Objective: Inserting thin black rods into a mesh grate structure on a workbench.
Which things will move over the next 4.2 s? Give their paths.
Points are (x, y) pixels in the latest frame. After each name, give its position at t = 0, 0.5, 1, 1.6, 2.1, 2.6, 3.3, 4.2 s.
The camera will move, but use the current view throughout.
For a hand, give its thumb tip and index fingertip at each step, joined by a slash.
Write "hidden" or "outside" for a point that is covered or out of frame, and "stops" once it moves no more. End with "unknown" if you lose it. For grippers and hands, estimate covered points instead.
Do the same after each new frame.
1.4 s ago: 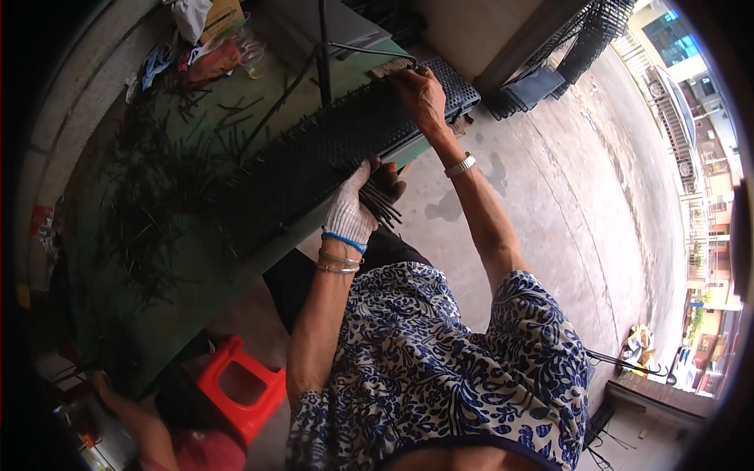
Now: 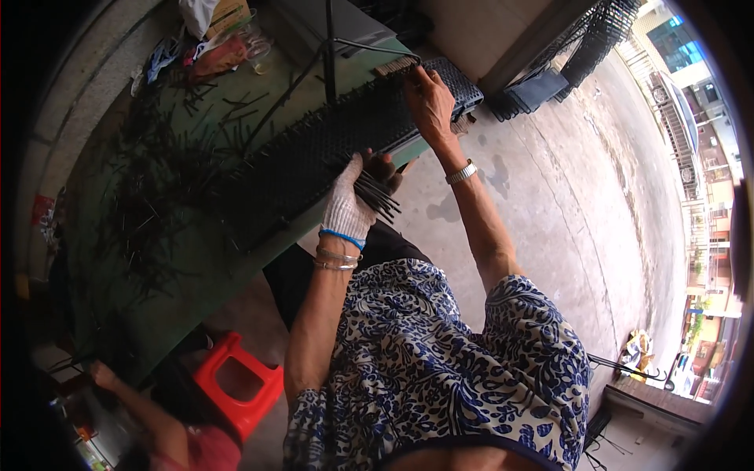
bundle of thin black rods: (373, 192) (377, 184) (375, 152) (360, 158) (345, 155) (364, 159) (379, 165) (373, 171)
left hand: (356, 154)/(369, 154) (361, 144)/(375, 143) (354, 119)/(367, 116) (387, 156)/(388, 169) (368, 150)/(374, 165) (384, 159)/(388, 169) (395, 164)/(403, 177) (391, 171)/(393, 182)
right hand: (409, 79)/(415, 74) (402, 70)/(406, 67) (439, 113)/(407, 102) (380, 137)/(373, 135) (383, 127)/(384, 126) (419, 69)/(426, 69) (392, 73)/(392, 65) (406, 88)/(404, 94)

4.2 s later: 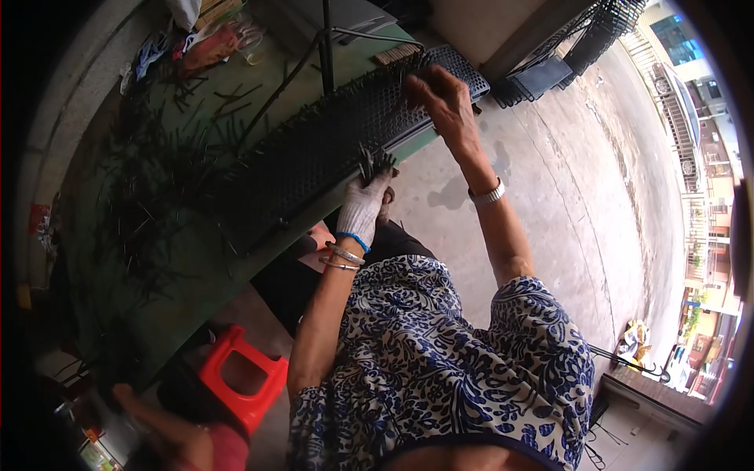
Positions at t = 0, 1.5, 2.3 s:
left hand: (393, 167)/(395, 178) (377, 163)/(387, 165) (384, 158)/(392, 163)
right hand: (409, 81)/(406, 86) (387, 82)/(386, 72) (385, 139)/(382, 143)

